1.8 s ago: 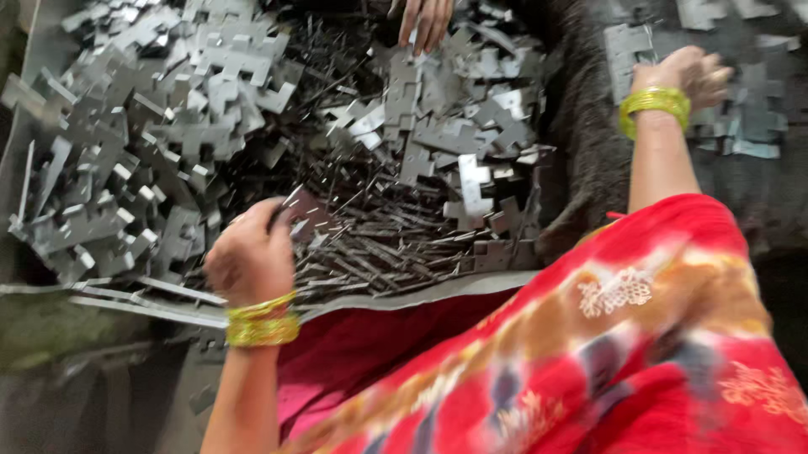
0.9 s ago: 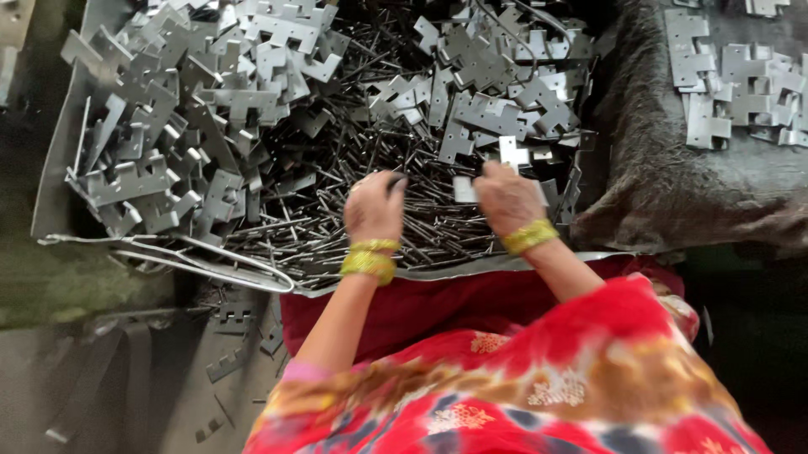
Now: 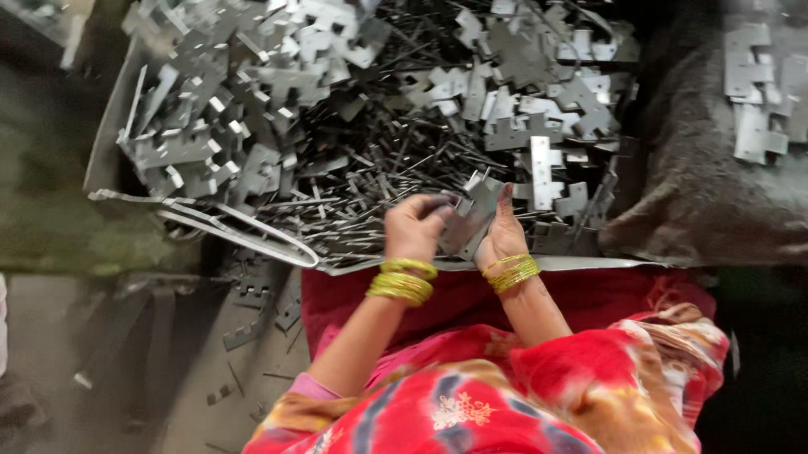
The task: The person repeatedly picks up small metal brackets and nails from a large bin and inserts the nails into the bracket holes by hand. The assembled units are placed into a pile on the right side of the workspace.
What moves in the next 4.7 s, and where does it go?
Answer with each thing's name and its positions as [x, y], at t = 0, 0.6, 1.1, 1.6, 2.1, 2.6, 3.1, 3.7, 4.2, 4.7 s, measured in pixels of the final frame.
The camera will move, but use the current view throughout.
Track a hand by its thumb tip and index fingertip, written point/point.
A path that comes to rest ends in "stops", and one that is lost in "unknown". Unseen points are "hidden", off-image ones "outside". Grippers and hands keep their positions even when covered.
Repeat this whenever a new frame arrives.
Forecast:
notched metal hinge leaf: [480, 208] [394, 250] outside [747, 66] [747, 66] [747, 66] hidden hidden hidden hidden
notched metal hinge leaf: [460, 224] [400, 244] outside hidden hidden hidden hidden hidden hidden hidden
notched metal hinge leaf: hidden hidden [232, 165] [495, 211] [461, 206] [585, 234] [514, 214] [491, 231] [387, 238] [536, 193]
notched metal hinge leaf: hidden hidden hidden hidden hidden [492, 117] [383, 204] [492, 216] [390, 236] [537, 193]
left hand: [445, 211]/[444, 200] [350, 211]/[355, 196] [241, 173]/[237, 172] [460, 186]/[467, 168] [366, 196]/[363, 188] [503, 148]/[493, 144] [384, 225]/[385, 209] [484, 194]/[481, 187] [376, 247]/[379, 231] [299, 166]/[298, 175]
right hand: [499, 190]/[469, 191] [428, 245]/[424, 228] [788, 126]/outside [549, 208]/[531, 172] [476, 206]/[477, 210] [587, 204]/[577, 203] [510, 197]/[503, 192] [528, 201]/[483, 196] [403, 209]/[411, 182] [546, 202]/[551, 197]

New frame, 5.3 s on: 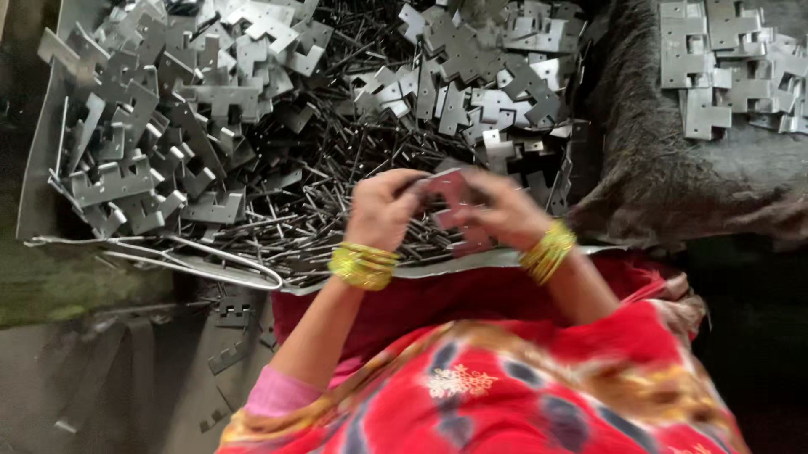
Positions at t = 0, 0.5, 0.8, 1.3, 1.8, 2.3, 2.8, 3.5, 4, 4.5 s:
notched metal hinge leaf: [452, 202] [429, 177] [627, 148] [536, 209] [434, 200] [393, 214] [743, 154] [733, 101] stops
notched metal hinge leaf: hidden hidden hidden [468, 172] [433, 204] [393, 214] [743, 153] [739, 127] [736, 107] [736, 107]
notched metal hinge leaf: hidden hidden hidden hidden hidden hidden [356, 171] [426, 202] [489, 130] [564, 129]
left hand: [413, 183]/[419, 174] [338, 197]/[333, 189] [500, 163]/[503, 161] [455, 164]/[448, 161] [420, 216]/[412, 208] [298, 153]/[284, 145] [345, 196]/[339, 187] [396, 223]/[394, 214] [394, 240]/[382, 224] [460, 199]/[454, 195]
right hand: [472, 186]/[460, 162] [441, 174]/[445, 186] [612, 159]/[625, 159] [539, 182]/[523, 179] [433, 186]/[423, 186] [403, 226]/[403, 210] [727, 167]/[770, 163] [747, 58]/[757, 54] [488, 137]/[482, 131] [557, 138]/[556, 136]

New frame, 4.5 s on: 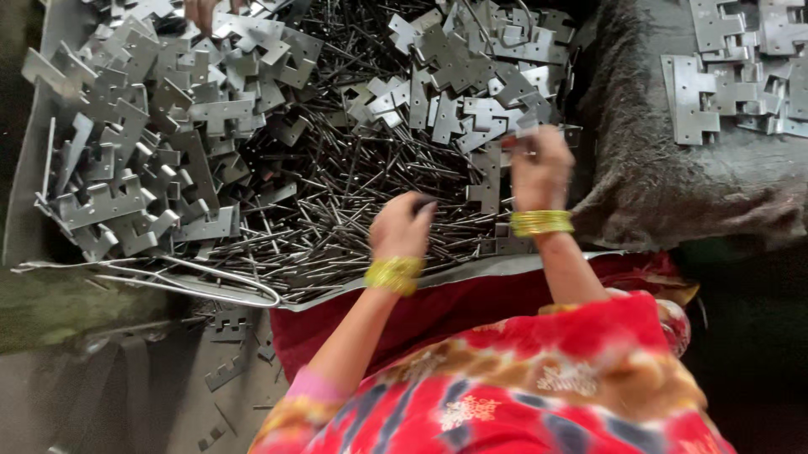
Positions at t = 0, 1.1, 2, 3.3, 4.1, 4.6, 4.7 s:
notched metal hinge leaf: [524, 132] [549, 222] [432, 233] [390, 256] [673, 27] hidden hidden
notched metal hinge leaf: hidden hidden hidden hidden [285, 213] [354, 206] [398, 199]
left hand: [428, 207]/[423, 203] [443, 181]/[443, 186] [387, 225]/[379, 200] [364, 265]/[371, 241] [275, 238]/[263, 227] [330, 214]/[322, 200] [365, 214]/[359, 201]
right hand: [518, 142]/[518, 140] [549, 200]/[543, 190] [431, 209]/[420, 206] [402, 252]/[396, 238] [663, 56]/[705, 57] [565, 118]/[555, 118] [458, 191]/[442, 197]

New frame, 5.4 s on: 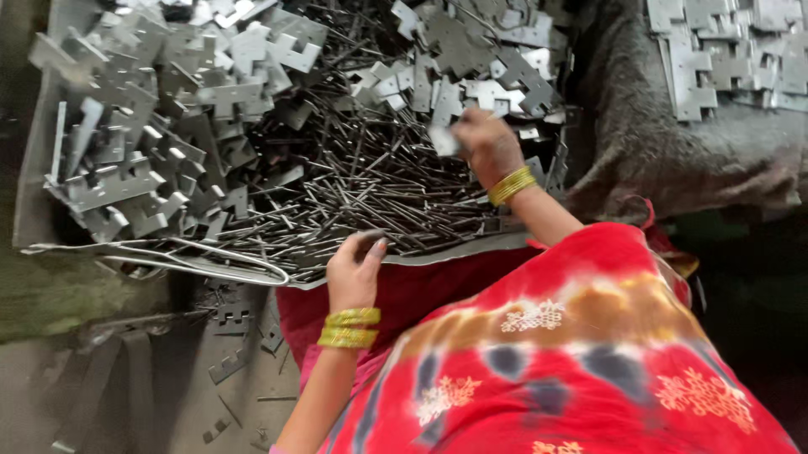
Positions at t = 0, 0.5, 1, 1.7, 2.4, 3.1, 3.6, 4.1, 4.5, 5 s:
notched metal hinge leaf: [446, 139] [621, 233] [496, 225] [420, 219] [458, 221] [619, 202] [702, 59] [704, 69] stops
notched metal hinge leaf: hidden [515, 142] [382, 192] [423, 217] [458, 221] [614, 201] [697, 61] hidden hidden hidden
notched metal hinge leaf: hidden hidden hidden hidden hidden [503, 200] [514, 217] [472, 202] [432, 215] [505, 113]
left hand: [384, 240]/[385, 233] [537, 175]/[529, 164] [362, 186]/[354, 175] [413, 238]/[411, 228] [254, 200]/[230, 207] [405, 194]/[401, 192] [445, 226]/[434, 219] [433, 223]/[428, 210] [412, 234]/[406, 206] [380, 235]/[381, 229]
right hand: [467, 138]/[465, 142] [648, 203]/[626, 194] [494, 206]/[488, 196] [422, 203]/[418, 190] [471, 231]/[471, 217] [619, 215]/[628, 199] [696, 79]/[730, 72] [586, 83]/[595, 63] [442, 218]/[428, 208] [507, 114]/[507, 117]

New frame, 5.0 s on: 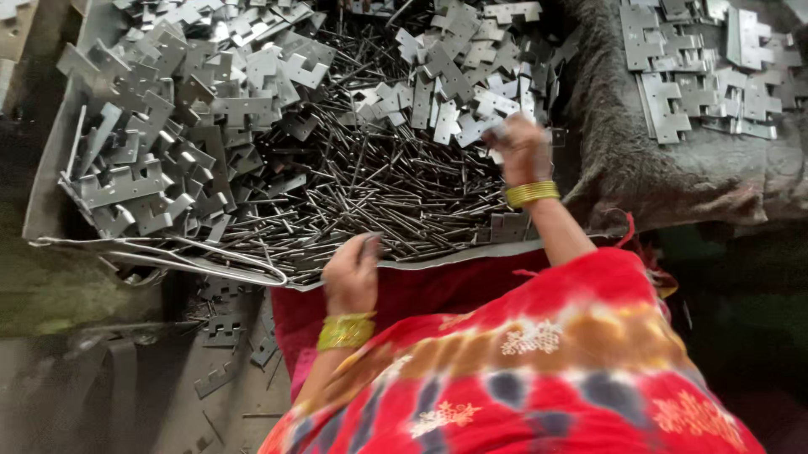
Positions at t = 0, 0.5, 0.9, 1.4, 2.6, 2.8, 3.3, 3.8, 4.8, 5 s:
notched metal hinge leaf: [497, 136] [594, 249] [473, 241] [376, 248] [636, 129] [680, 109] stops
notched metal hinge leaf: hidden [526, 200] [453, 244] [401, 240] hidden hidden hidden hidden hidden hidden
notched metal hinge leaf: hidden hidden hidden hidden [331, 241] [349, 223] [481, 197] [526, 173] [468, 237] [467, 239]
notched metal hinge leaf: hidden hidden hidden hidden hidden hidden hidden hidden [380, 223] [408, 194]
left hand: [377, 242]/[377, 238] [512, 189]/[504, 183] [445, 215]/[438, 198] [388, 253]/[387, 243] [302, 240]/[295, 226] [334, 225]/[328, 210] [417, 265]/[403, 247] [451, 242]/[448, 236] [378, 236]/[372, 222] [401, 200]/[397, 195]
right hand: [498, 139]/[499, 142] [585, 228]/[577, 218] [479, 205]/[446, 207] [415, 217]/[420, 184] [649, 75]/[671, 76] [552, 125]/[556, 123] [471, 190]/[455, 181] [533, 177]/[535, 180] [459, 222]/[452, 216] [460, 225]/[450, 219]

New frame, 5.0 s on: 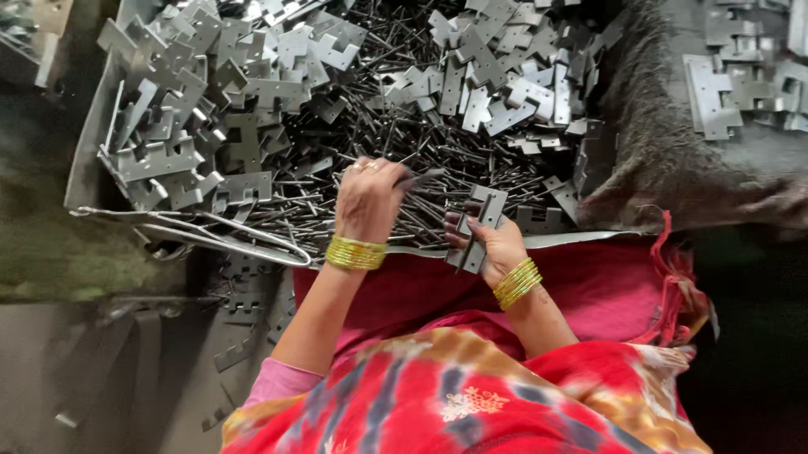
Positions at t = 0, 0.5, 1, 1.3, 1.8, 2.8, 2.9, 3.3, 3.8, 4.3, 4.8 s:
notched metal hinge leaf: [477, 228] [490, 216] [417, 256] [504, 212] [628, 159] [714, 81] [714, 81] [714, 81] [714, 81] hidden hidden
notched metal hinge leaf: [418, 179] [488, 217] [425, 253] [505, 213] [618, 164] hidden hidden hidden hidden hidden hidden
notched metal hinge leaf: hidden hidden hidden hidden [359, 203] [529, 175] [535, 147] [549, 160] [591, 216] [483, 227] [457, 246]
notched metal hinge leaf: hidden hidden hidden hidden hidden hidden hidden [532, 216] [521, 202] [481, 230] [457, 246]
left hand: [411, 185]/[406, 180] [467, 221]/[456, 207] [390, 230]/[392, 219] [255, 176]/[256, 178] [357, 219]/[357, 211] [480, 226]/[462, 207] [445, 220]/[432, 208] [498, 222]/[499, 216] [493, 211]/[490, 201] [466, 240]/[453, 223] [441, 251]/[448, 231]
right hand: [473, 214]/[464, 206] [488, 197]/[475, 189] [455, 254]/[448, 235] [522, 232]/[524, 215] [621, 180]/[633, 166] [524, 168]/[512, 160] [535, 159]/[533, 159] [567, 166]/[571, 167] [609, 190]/[595, 184] [521, 199]/[473, 195] [481, 232]/[494, 196]

